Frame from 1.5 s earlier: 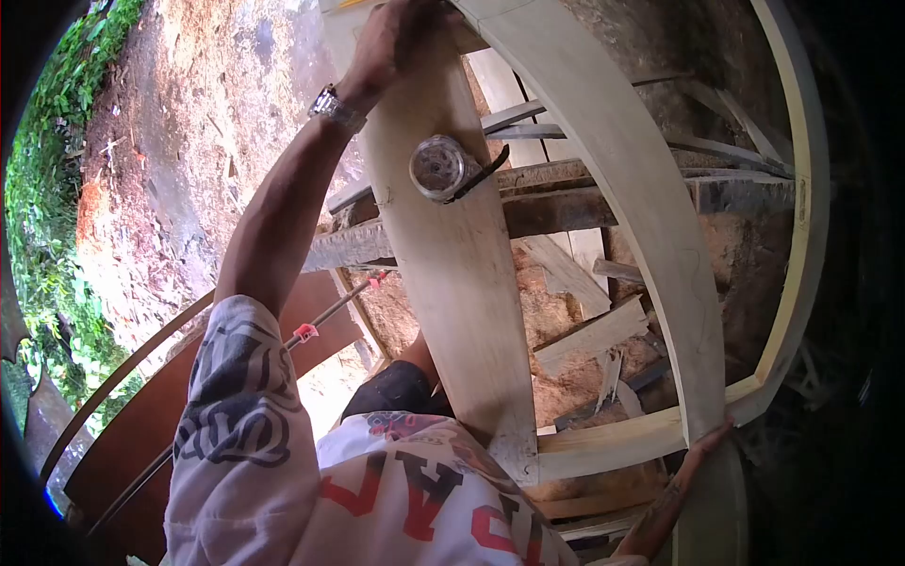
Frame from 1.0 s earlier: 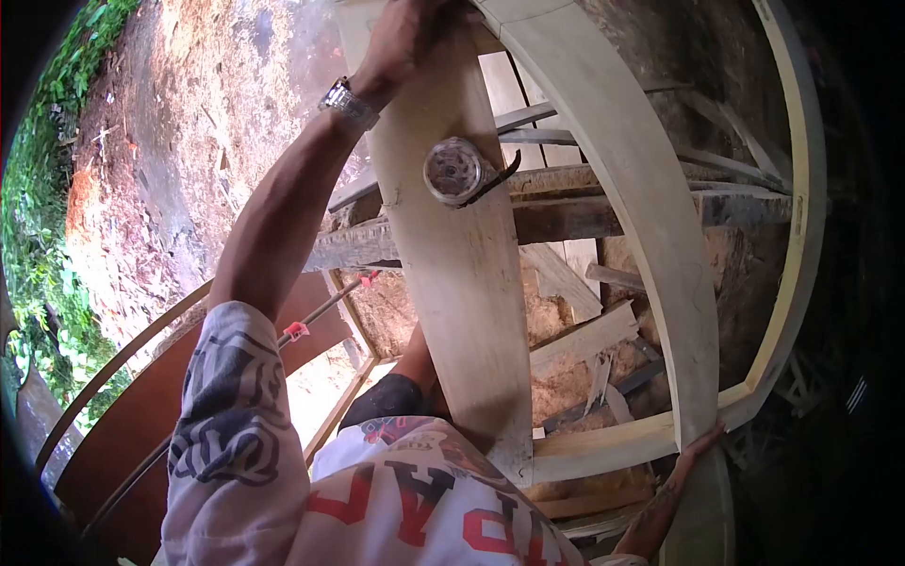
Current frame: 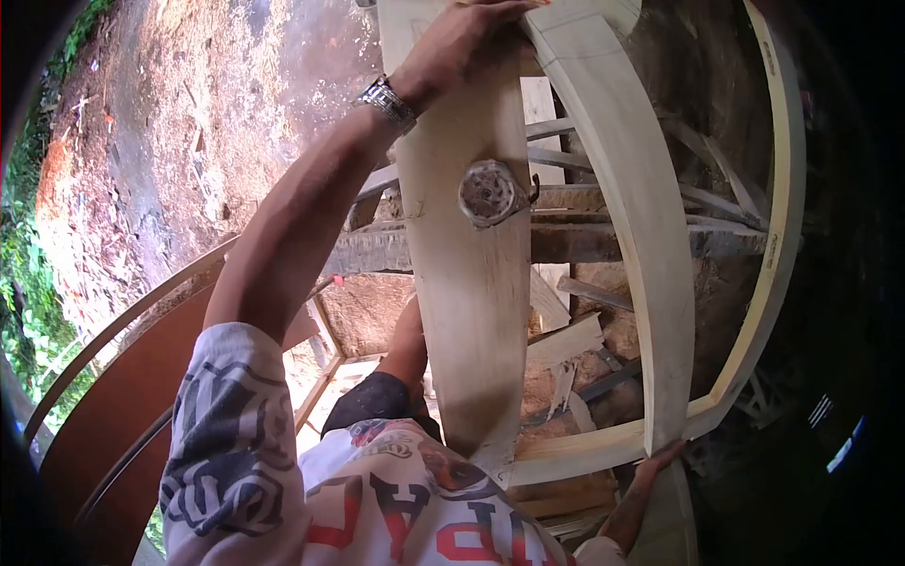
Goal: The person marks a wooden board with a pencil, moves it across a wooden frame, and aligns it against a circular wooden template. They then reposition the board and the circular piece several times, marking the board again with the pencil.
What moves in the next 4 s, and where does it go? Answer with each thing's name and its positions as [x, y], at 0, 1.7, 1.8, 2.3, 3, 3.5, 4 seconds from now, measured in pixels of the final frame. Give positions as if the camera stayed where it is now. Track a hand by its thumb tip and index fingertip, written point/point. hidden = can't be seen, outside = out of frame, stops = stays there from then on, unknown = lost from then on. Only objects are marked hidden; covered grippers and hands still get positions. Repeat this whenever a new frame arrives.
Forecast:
long pale wooden board: [643, 198] [650, 343] [647, 344] [664, 389] [661, 411] stops
left hand: [514, 43]/outside [477, 11]/outside [484, 3]/outside [722, 304]/[728, 293] [690, 334]/[685, 316] [686, 335]/[679, 317] [685, 363]/[686, 331]
right hand: [685, 442]/[677, 437] [636, 457]/[639, 456] [637, 447]/[638, 450] [641, 453]/[642, 458] stops

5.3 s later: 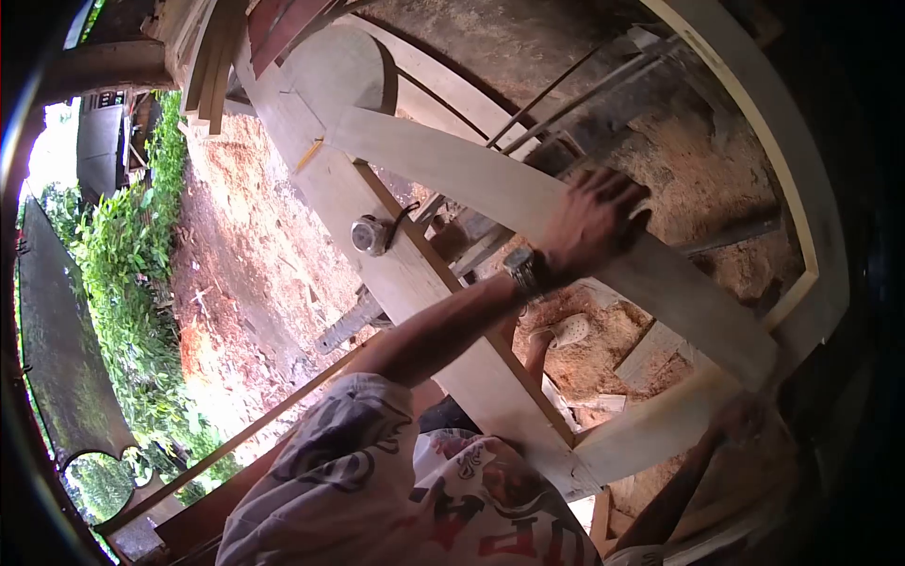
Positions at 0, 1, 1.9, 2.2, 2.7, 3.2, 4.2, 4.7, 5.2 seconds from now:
long pale wooden board: [544, 215] [408, 120] [468, 167] [548, 276] [625, 276] [621, 291] [599, 306] [600, 310] [608, 285]
left hand: [640, 216]/[642, 197] [343, 86]/[353, 82] [356, 90]/[364, 89] [345, 101]/[350, 98] [317, 103]/[321, 96] [325, 102]/[316, 98] [324, 95]/[313, 92] [326, 96]/[313, 93] [326, 97]/[323, 99]
right hand: [756, 401]/[758, 402] [465, 185]/[443, 177] [433, 179]/[411, 197] [495, 274]/[475, 278] [752, 423]/[754, 408] [737, 393]/[758, 388] stops

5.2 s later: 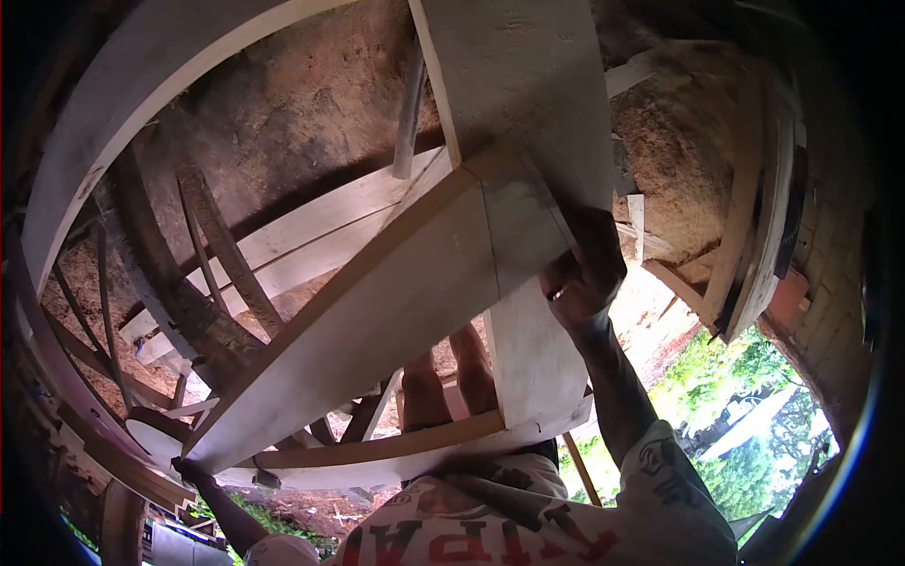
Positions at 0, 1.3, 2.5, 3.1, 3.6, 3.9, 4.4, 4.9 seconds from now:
long pale wooden board: [339, 333] [274, 323] [299, 313] [357, 336] [367, 361] [359, 344] [357, 349] [292, 305]
orange pencil: hidden hidden [562, 271] [561, 289] [560, 303] [558, 303] [559, 302] [555, 280]
right hand: [553, 247]/[561, 209] [540, 253]/[556, 229] [552, 244]/[558, 229] [552, 254]/[556, 209] [550, 253]/[556, 217] [542, 248]/[557, 214] [543, 248]/[555, 213] [549, 238]/[563, 224]

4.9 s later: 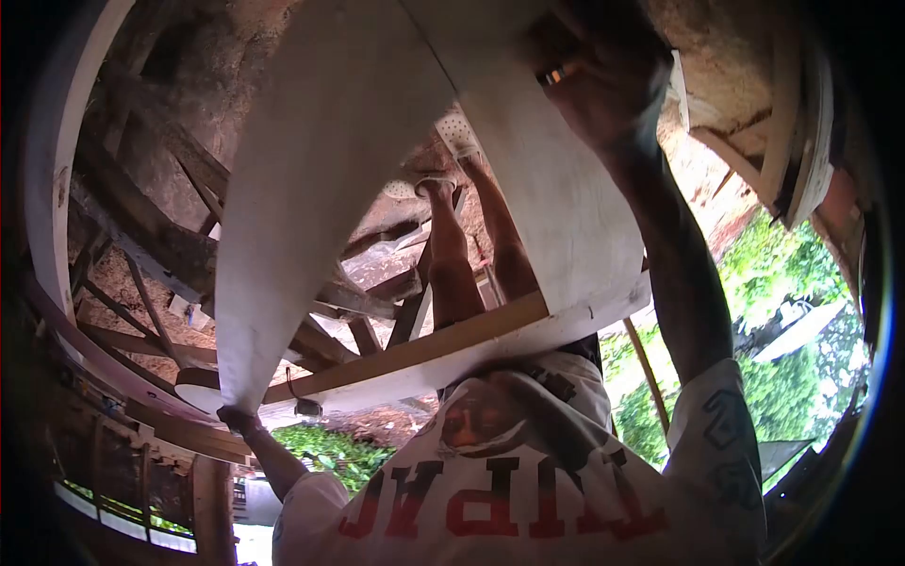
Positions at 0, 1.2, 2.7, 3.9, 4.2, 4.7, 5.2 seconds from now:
long pale wooden board: [283, 212] [279, 259] [229, 326] [234, 393] [231, 393] [226, 392] [248, 384]
orange pencil: [557, 75] hidden hidden hidden [181, 401] [219, 371] [226, 365]
left hand: [221, 404]/[222, 400] [222, 397]/[227, 401] [259, 427]/[243, 424] [248, 416]/[232, 421] [254, 409]/[234, 414] [260, 406]/[245, 411] [271, 418]/[270, 407]
right hand: [530, 18]/outside outside outside [390, 332]/[420, 303] [175, 413]/[169, 392] [223, 378]/[229, 376] [228, 370]/[236, 376]

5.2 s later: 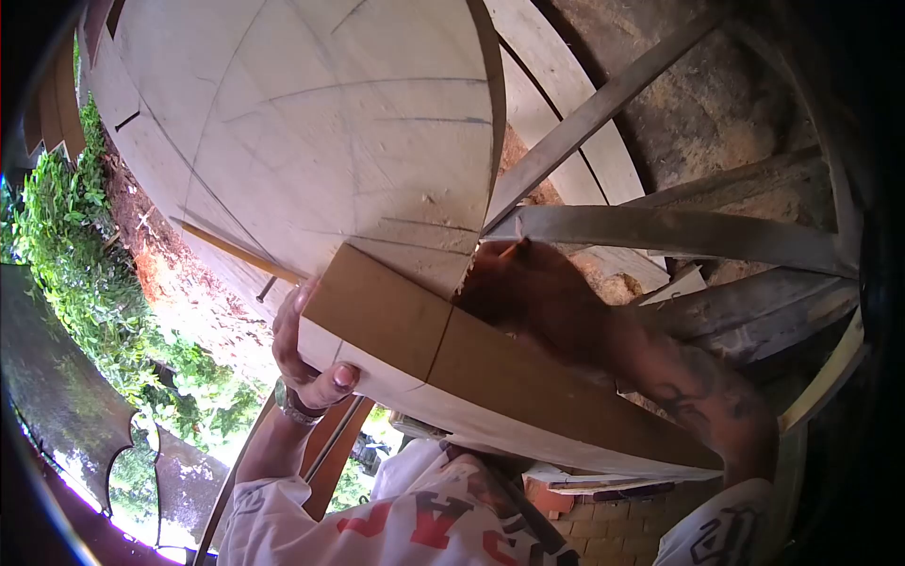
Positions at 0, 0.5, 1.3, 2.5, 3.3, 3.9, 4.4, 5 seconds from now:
long pale wooden board: [552, 410] [543, 401] [527, 400] [521, 395] [523, 394] [517, 392] [510, 400] [511, 397]
orange pencil: [512, 252] [512, 232] [486, 258] [496, 256] [515, 242] [499, 254] [488, 260] [492, 268]
left hand: [337, 375]/[295, 296] [336, 371]/[308, 291] [334, 368]/[301, 285] [326, 366]/[299, 282] [334, 358]/[296, 285] [349, 360]/[292, 294] [336, 366]/[296, 297] [330, 365]/[271, 301]
right hand: [486, 251]/[464, 275] [514, 222]/[485, 252] [522, 209]/[487, 244] [527, 213]/[491, 232] [531, 213]/[498, 239] [527, 205]/[492, 243] [503, 215]/[478, 258] [468, 250]/[466, 282]

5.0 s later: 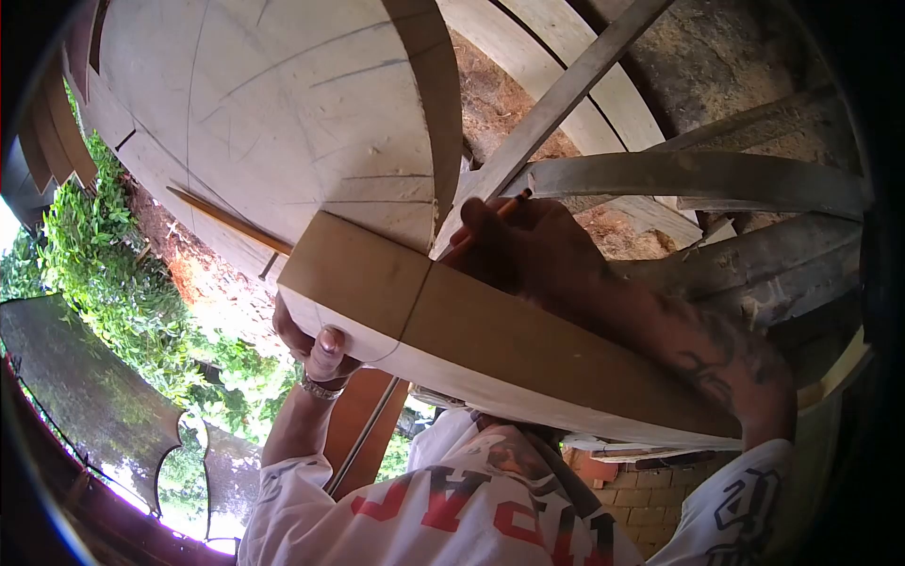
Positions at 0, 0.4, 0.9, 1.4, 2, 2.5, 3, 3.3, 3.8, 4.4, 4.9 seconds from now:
long pale wooden board: [530, 361] [525, 363] [528, 358] [528, 358] [530, 351] [532, 353] [533, 351] [534, 350] [545, 333] [619, 317] [708, 373]
orange pencil: [488, 222] [500, 196] [498, 208] [501, 213] [487, 223] [485, 229] [480, 232] [501, 211] [486, 204] [763, 504] [677, 470]
left hand: [344, 338]/[283, 281] [337, 340]/[291, 280] [347, 333]/[291, 274] [342, 338]/[284, 280] [344, 328]/[292, 273] [351, 326]/[306, 269] [344, 329]/[309, 267] [343, 332]/[305, 269] [388, 315]/[340, 323] [365, 322]/[341, 299] [368, 402]/[388, 431]
right hand: [459, 206]/[464, 240] [522, 134]/[487, 193] [460, 197]/[458, 232] [459, 208]/[456, 247] [432, 240]/[440, 265] [431, 243]/[439, 264] [436, 236]/[444, 267] [480, 203]/[473, 240] [576, 106]/[511, 159] [786, 514]/[776, 493] [677, 468]/[674, 464]

